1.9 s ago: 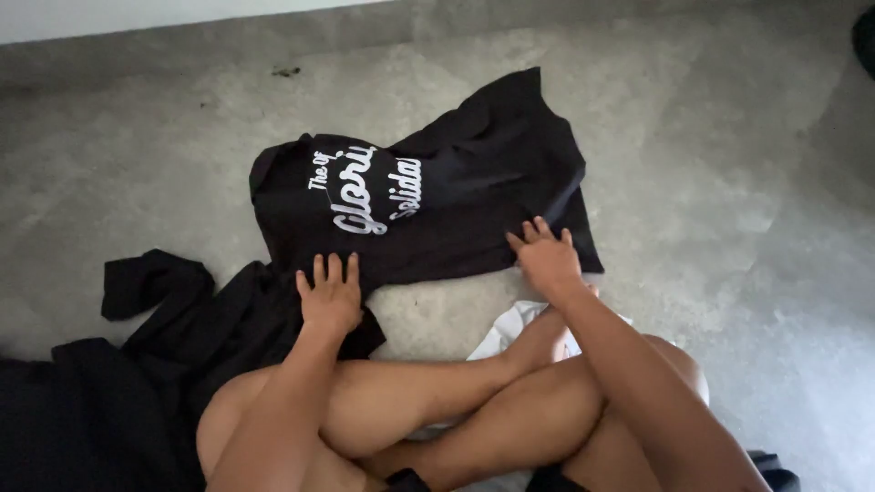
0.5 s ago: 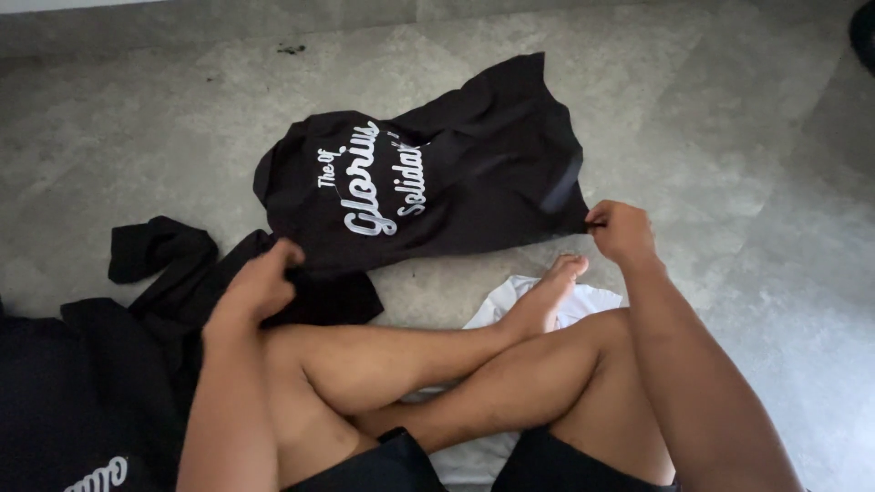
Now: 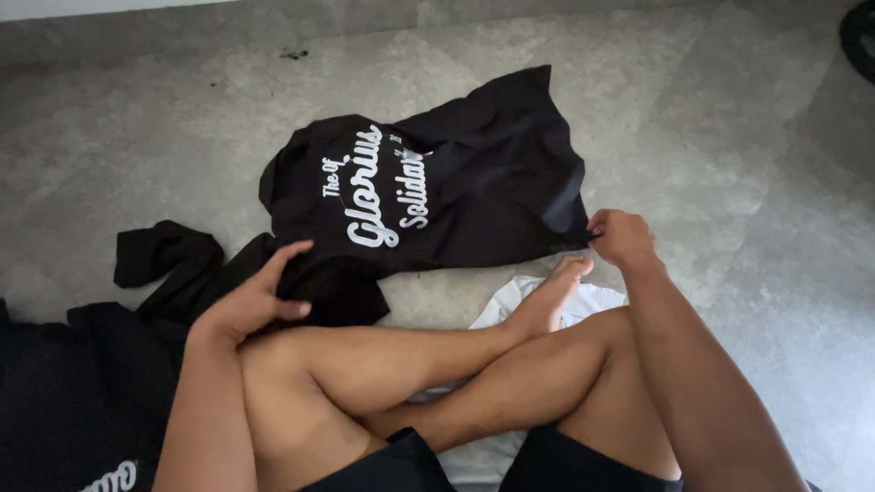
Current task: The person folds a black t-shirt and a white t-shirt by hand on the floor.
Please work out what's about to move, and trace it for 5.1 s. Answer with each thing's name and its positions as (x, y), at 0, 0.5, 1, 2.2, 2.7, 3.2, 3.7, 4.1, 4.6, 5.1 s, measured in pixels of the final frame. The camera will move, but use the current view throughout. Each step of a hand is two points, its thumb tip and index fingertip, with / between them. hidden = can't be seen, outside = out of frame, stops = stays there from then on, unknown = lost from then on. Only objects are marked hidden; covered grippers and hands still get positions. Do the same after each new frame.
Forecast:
black t-shirt with white lettering: (431, 195) (428, 188) (426, 193) (438, 192) (438, 199) (442, 207) (449, 215) (456, 132) (448, 185) (448, 190)
left hand: (318, 315)/(315, 244) (244, 245)/(217, 211) (298, 261)/(288, 261) (302, 261)/(300, 242) (304, 263)/(306, 262) (350, 302)/(354, 289) (366, 310)/(358, 273) (309, 150)/(300, 120) (359, 280)/(372, 254) (369, 275)/(351, 252)
right hand: (593, 242)/(587, 230) (588, 247)/(586, 240) (592, 245)/(595, 229) (616, 218)/(616, 214) (591, 228)/(599, 227) (586, 258)/(581, 222) (606, 260)/(593, 243) (630, 118)/(614, 83) (616, 243)/(583, 226) (588, 247)/(580, 238)

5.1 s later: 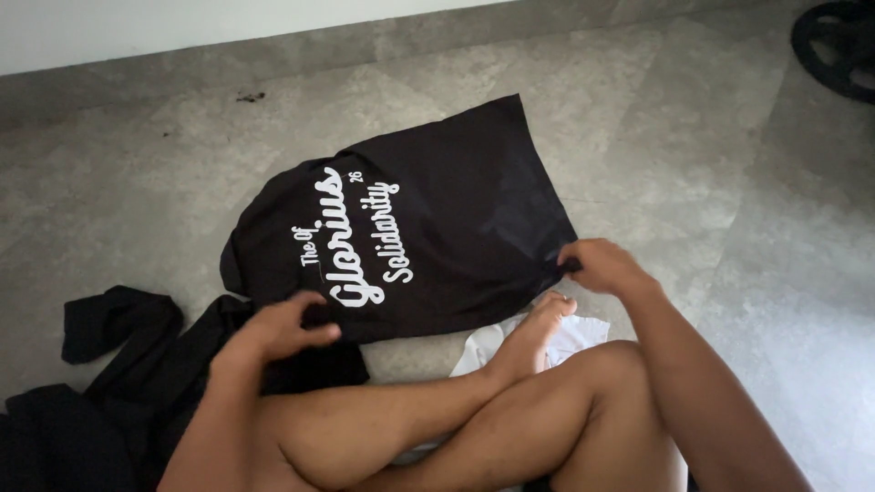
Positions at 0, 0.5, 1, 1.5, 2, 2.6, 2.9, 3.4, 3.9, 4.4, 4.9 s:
black t-shirt with white lettering: (417, 230) (411, 234) (411, 220) (415, 218) (422, 217) (424, 212) stops
left hand: (338, 329)/(320, 302) (332, 332)/(286, 296) (317, 308)/(294, 269) (330, 309)/(309, 279) (302, 257)/(279, 258) (283, 268)/(280, 260) (278, 260)/(280, 246) (274, 261)/(277, 223) (312, 298)/(275, 267) (303, 280)/(282, 266) (305, 270)/(274, 272)
right hand: (567, 276)/(558, 267) (562, 284)/(561, 277) (557, 274)/(558, 262) (571, 267)/(577, 255) (574, 239)/(604, 219) (601, 250)/(619, 223) (597, 244)/(620, 220) (595, 246)/(594, 239) (586, 260)/(607, 230) (594, 262)/(605, 245) (591, 256)/(597, 256)

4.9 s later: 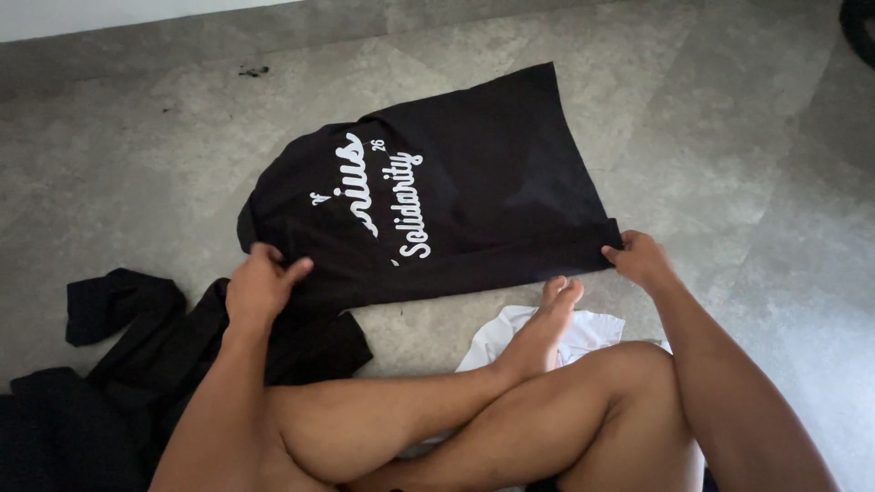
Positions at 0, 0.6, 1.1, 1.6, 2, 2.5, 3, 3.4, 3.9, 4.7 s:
black t-shirt with white lettering: (433, 198) (434, 198) (430, 197) (432, 196) (420, 191) (422, 189) (420, 190) (427, 192) (458, 188) (459, 187)
left hand: (309, 260)/(276, 260) (389, 332)/(388, 302) (379, 338)/(397, 295) (385, 336)/(406, 294) (366, 307)/(379, 284) (364, 311)/(385, 278) (371, 320)/(376, 266) (366, 312)/(353, 251) (325, 286)/(312, 283) (324, 286)/(308, 283)
right hand: (607, 251)/(613, 250) (544, 245)/(534, 219) (476, 329)/(446, 283) (479, 314)/(457, 269) (547, 248)/(544, 223) (555, 236)/(563, 202) (478, 299)/(484, 254) (531, 255)/(556, 231) (560, 231)/(602, 222) (550, 255)/(601, 219)

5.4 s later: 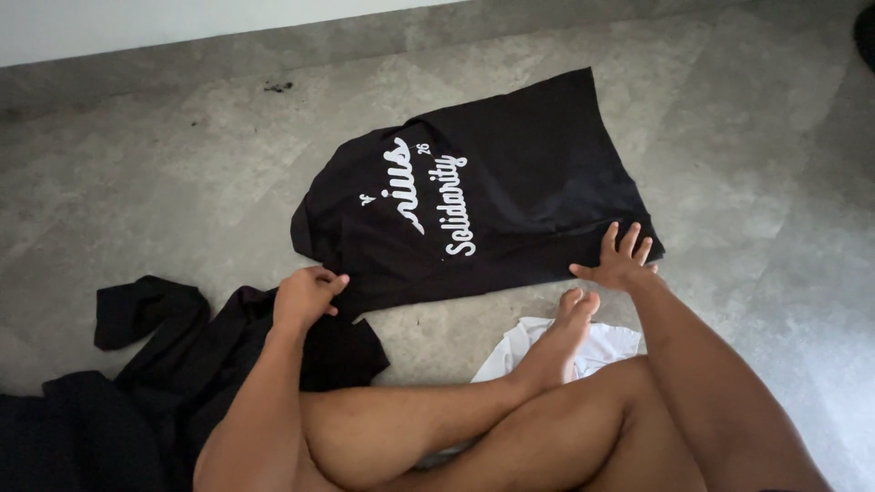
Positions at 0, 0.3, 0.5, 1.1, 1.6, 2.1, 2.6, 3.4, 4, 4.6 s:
left hand: (345, 281)/(332, 280) (345, 288)/(336, 280) (332, 282)/(323, 276) (383, 308)/(377, 302) (391, 323)/(376, 303) (355, 271)/(341, 269) (354, 244)/(346, 240) (321, 223)/(352, 241) (354, 249)/(345, 216) (357, 264)/(350, 229)
right hand: (565, 270)/(616, 228) (563, 273)/(615, 228) (564, 273)/(616, 228) (561, 272)/(614, 226) (470, 269)/(466, 262) (408, 228)/(413, 220) (394, 234)/(402, 223) (429, 224)/(443, 224) (423, 256)/(413, 236) (431, 254)/(426, 248)

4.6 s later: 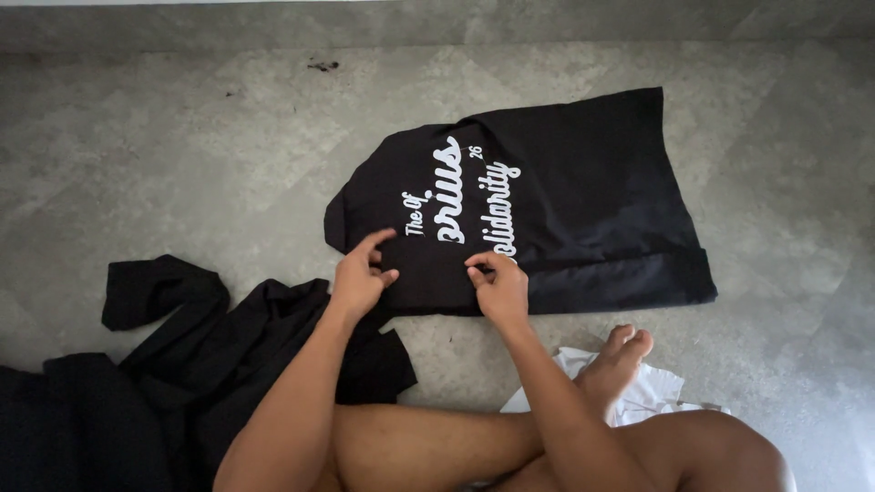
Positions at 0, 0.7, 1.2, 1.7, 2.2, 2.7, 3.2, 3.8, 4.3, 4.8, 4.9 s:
black t-shirt with white lettering: (521, 210) (524, 212) (526, 213) (519, 222) (517, 243) (520, 259) (525, 256) (522, 254) (519, 248) stops
left hand: (394, 272)/(390, 234) (423, 301)/(409, 287) (414, 299)/(403, 291) (409, 310)/(398, 302) (407, 331)/(400, 319) (401, 334)/(384, 323) (362, 237)/(325, 220) (401, 153)/(385, 173) (383, 156)/(378, 133) (397, 126)/(401, 126) (394, 131)/(397, 120)
right hand: (472, 270)/(469, 264) (435, 294)/(440, 258) (456, 303)/(467, 260) (606, 309)/(605, 281) (646, 335)/(665, 328) (666, 342)/(671, 337) (675, 264)/(680, 246) (632, 166)/(640, 136) (671, 142)/(673, 141) (694, 144)/(694, 143) (697, 145)/(694, 145)

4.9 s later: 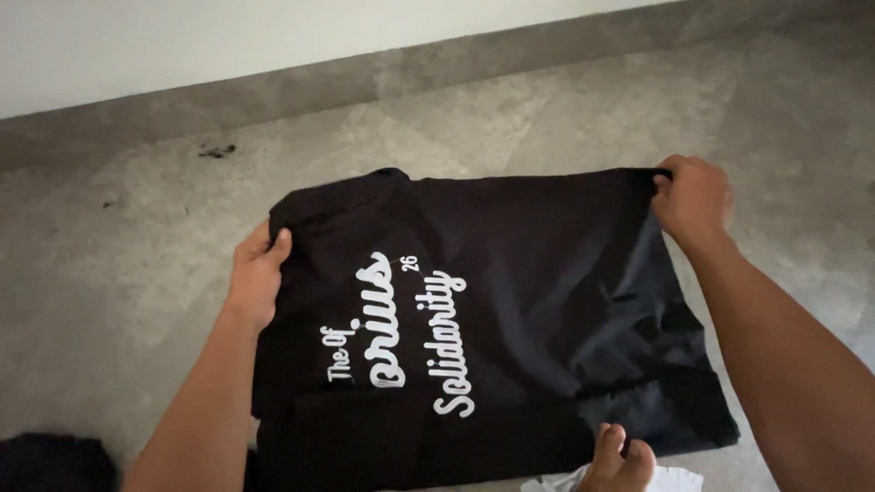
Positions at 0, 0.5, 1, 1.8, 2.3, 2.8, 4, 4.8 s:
black t-shirt with white lettering: (480, 333) (483, 332) (482, 339) (474, 367) (473, 391) (476, 385) (474, 384) (476, 376)
left hand: (290, 229)/(297, 212) (286, 188)/(291, 187) (292, 192)/(293, 186) (350, 418)/(301, 351) (339, 444)/(283, 394) (301, 358)/(276, 357) (318, 349)/(285, 308) (321, 353)/(284, 311)
right hand: (663, 177)/(660, 176) (670, 184)/(673, 178) (685, 203)/(687, 199) (640, 362)/(664, 305) (627, 424)/(594, 383) (611, 376)/(611, 353) (387, 321)/(396, 278) (592, 242)/(591, 219)

